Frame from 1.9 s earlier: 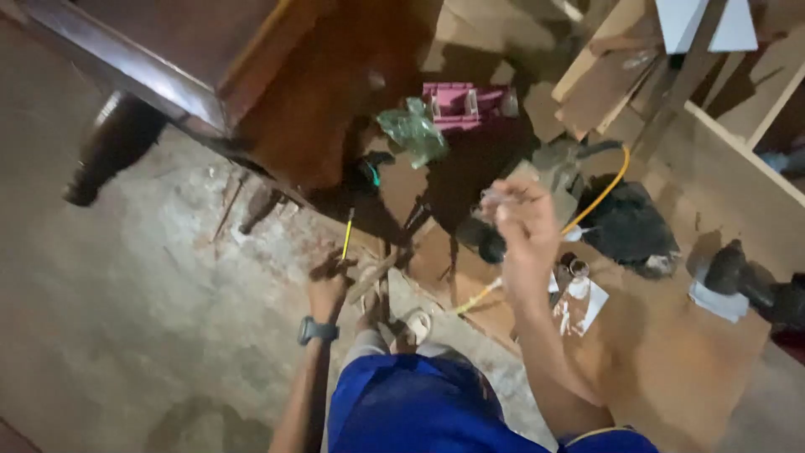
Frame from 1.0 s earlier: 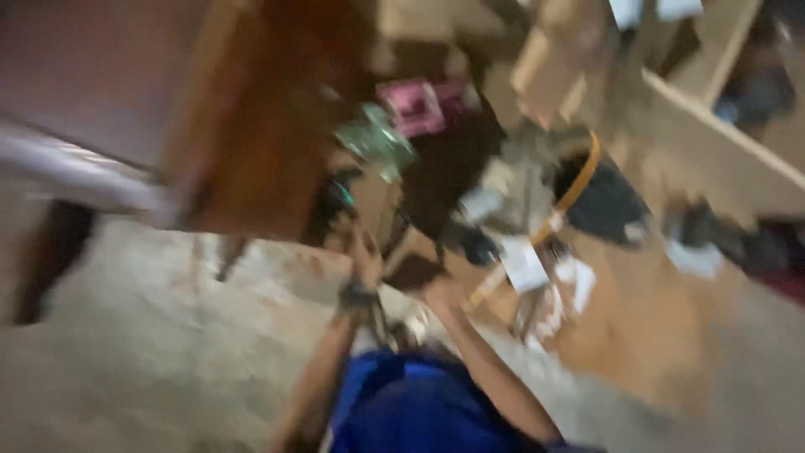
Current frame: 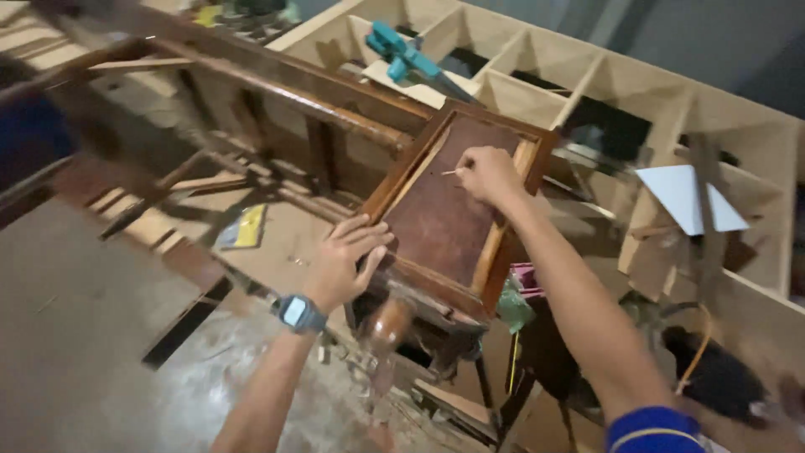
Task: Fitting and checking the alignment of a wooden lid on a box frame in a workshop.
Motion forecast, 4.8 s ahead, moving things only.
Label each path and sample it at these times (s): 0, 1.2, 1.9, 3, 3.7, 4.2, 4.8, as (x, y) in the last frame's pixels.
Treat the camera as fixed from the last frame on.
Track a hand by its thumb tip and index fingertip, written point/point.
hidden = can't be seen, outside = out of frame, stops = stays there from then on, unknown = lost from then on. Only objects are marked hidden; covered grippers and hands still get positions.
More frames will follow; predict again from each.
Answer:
dark brown wooden lid panel: (450, 201) (450, 201) (451, 197) (476, 165) (518, 171) (517, 178) (519, 163)
thin metal pin: (453, 172) (432, 158) (433, 160) hidden hidden hidden hidden
left hand: (387, 250)/(392, 239) (370, 234)/(384, 226) (351, 211)/(371, 222) (455, 193)/(468, 154) (518, 187)/(540, 152) (523, 166)/(544, 132) (495, 135)/(544, 109)
right hand: (461, 172)/(460, 171) (446, 172)/(442, 181) (441, 160)/(442, 180) (489, 120)/(492, 143) (527, 146)/(533, 147) (539, 141)/(542, 148) (538, 150)/(529, 152)

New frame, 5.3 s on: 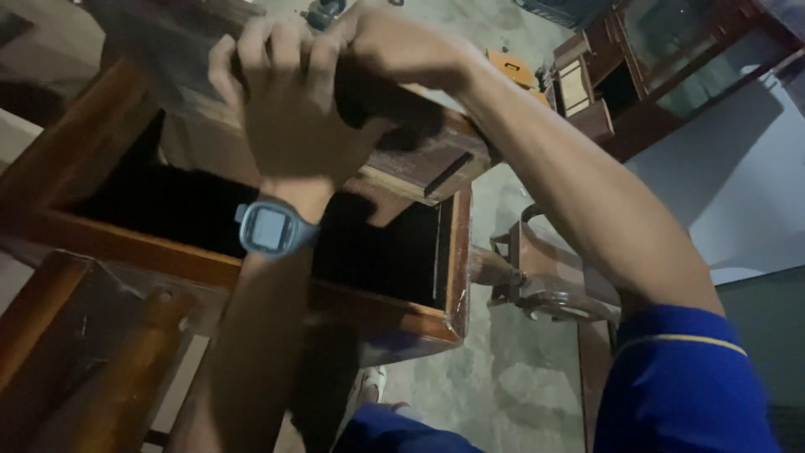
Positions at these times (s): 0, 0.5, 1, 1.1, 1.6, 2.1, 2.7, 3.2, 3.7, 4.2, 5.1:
dark brown wooden lid panel: (302, 94) (265, 152) (283, 89) (288, 87) (296, 111) (263, 104) (295, 175) (284, 163) (289, 141) (282, 157) (296, 186)
thin metal pin: hidden hidden hidden hidden hidden (485, 201) (470, 214) stops
left hand: (422, 103)/(333, 32) (350, 200)/(298, 154) (349, 75)/(333, 30) (379, 75)/(345, 19) (392, 107)/(338, 73) (386, 155)/(374, 115) (341, 226)/(343, 224) (335, 213)/(362, 189) (366, 187)/(369, 166) (355, 192)/(363, 187) (355, 220)/(367, 205)
right hand: (351, 66)/(340, 90) (314, 139)/(309, 146) (337, 50)/(353, 41) (343, 35)/(360, 35) (476, 42)/(466, 16) (486, 207)/(485, 222) (477, 213)/(474, 222) (479, 210)/(476, 227) (483, 206)/(480, 225) (484, 210)/(478, 224) (477, 213)/(474, 229)

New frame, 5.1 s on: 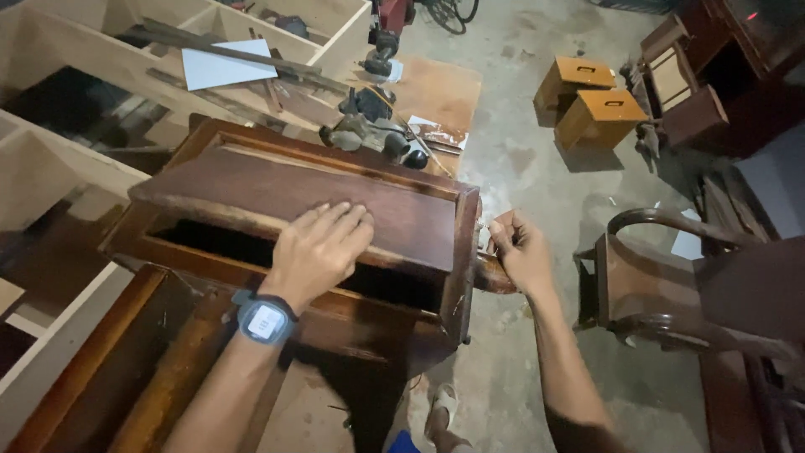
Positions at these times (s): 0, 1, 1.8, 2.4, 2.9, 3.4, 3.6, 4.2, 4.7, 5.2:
dark brown wooden lid panel: (308, 208) (324, 125) (322, 132) (324, 131) (329, 139) (321, 133) (318, 127) (315, 131) (317, 129) (323, 133)
thin metal pin: (485, 224) hidden hidden hidden hidden hidden (485, 227) (465, 214) (460, 217) (456, 214)
left hand: (360, 233)/(371, 220) (385, 97)/(393, 83) (390, 93)/(397, 80) (446, 206)/(447, 184) (418, 204)/(429, 192) (408, 201)/(429, 196) (403, 208)/(427, 203) (398, 209)/(437, 205) (390, 210)/(432, 206) (396, 204)/(432, 199)
right hand: (492, 223)/(491, 239) (506, 201)/(495, 194) (438, 190)/(461, 199) (450, 196)/(456, 192) (459, 202)/(457, 185) (479, 189)/(483, 180) (507, 201)/(499, 196) (474, 217)/(470, 218) (474, 215)/(473, 223) (463, 215)/(463, 215)

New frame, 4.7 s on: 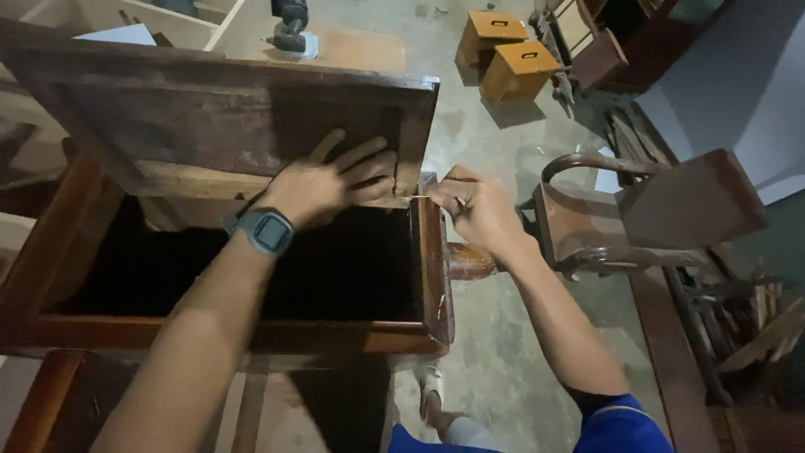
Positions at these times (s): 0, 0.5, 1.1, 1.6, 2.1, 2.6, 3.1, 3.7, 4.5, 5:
dark brown wooden lid panel: (237, 123) (247, 128) (290, 132) (301, 129) (254, 129) (241, 124) (247, 129) (246, 123) (244, 127) (297, 119)
thin metal pin: (419, 198) (415, 195) (424, 194) (408, 196) (416, 191) (439, 186) (429, 186) (434, 175) hidden hidden
left hand: (341, 202)/(386, 190) (347, 196)/(385, 183) (387, 200)/(376, 195) (407, 180)/(389, 202) (399, 179)/(372, 196) (403, 176)/(373, 181) (409, 180)/(389, 194) (398, 186)/(386, 197) (399, 193)/(395, 200) (404, 181)/(408, 183)
right hand: (433, 193)/(433, 202) (422, 196)/(423, 196) (427, 200)/(441, 196) (415, 200)/(431, 201) (427, 193)/(442, 203) (444, 185)/(443, 191) (438, 174)/(448, 188) (425, 182)/(433, 164) (458, 175)/(461, 165) (420, 136)/(442, 162)

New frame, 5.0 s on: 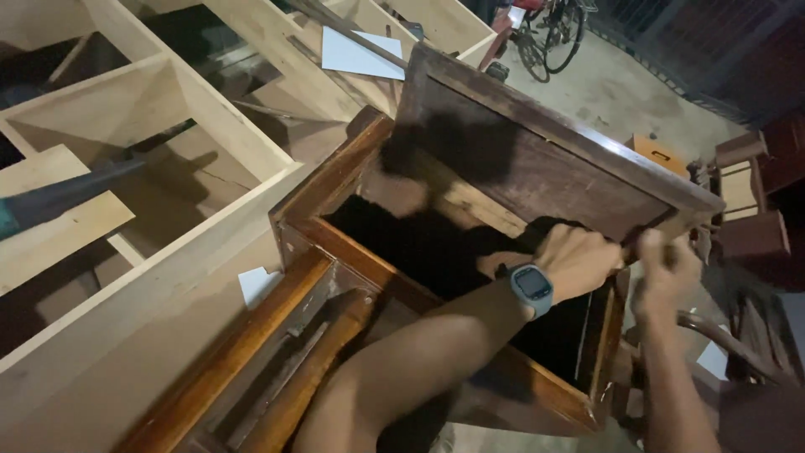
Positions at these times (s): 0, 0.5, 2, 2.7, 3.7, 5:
dark brown wooden lid panel: (535, 170) (517, 160) (526, 173) (523, 171) (474, 164) (489, 171)
left hand: (607, 264)/(603, 267) (616, 243)/(591, 249) (624, 174)/(630, 149) (644, 195)/(619, 158) (539, 222)/(570, 193) (566, 217)/(561, 195)
right hand: (656, 237)/(665, 268) (615, 246)/(602, 254) (625, 255)/(603, 273) (621, 255)/(609, 252) (587, 276)/(601, 280) (598, 277)/(605, 276)

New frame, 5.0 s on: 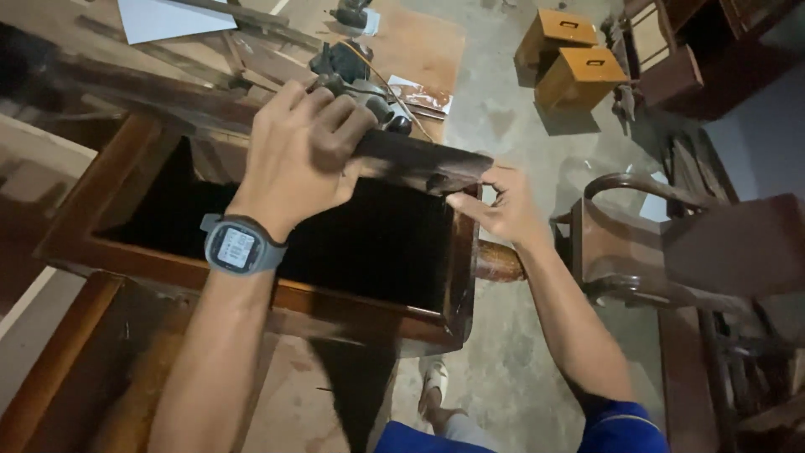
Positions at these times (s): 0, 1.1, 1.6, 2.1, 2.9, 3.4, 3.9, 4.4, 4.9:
dark brown wooden lid panel: (277, 123) (334, 133) (347, 112) (427, 75) (375, 93) (374, 95) (370, 98) (356, 113) (332, 125)
left hand: (372, 150)/(360, 127) (407, 96)/(378, 65) (388, 76)/(353, 39) (210, 2)/outside (212, 67)/(219, 69) (203, 65)/(213, 79) (199, 68)/(213, 72) (196, 72)/(202, 77) (191, 95)/(192, 62)
right hand: (449, 196)/(460, 192) (450, 154)/(456, 159) (527, 133)/(531, 133) (565, 142)/(570, 167) (492, 130)/(490, 134) (488, 137)/(487, 161) (475, 170)/(473, 156) (454, 183)/(477, 184) (438, 197)/(464, 195)

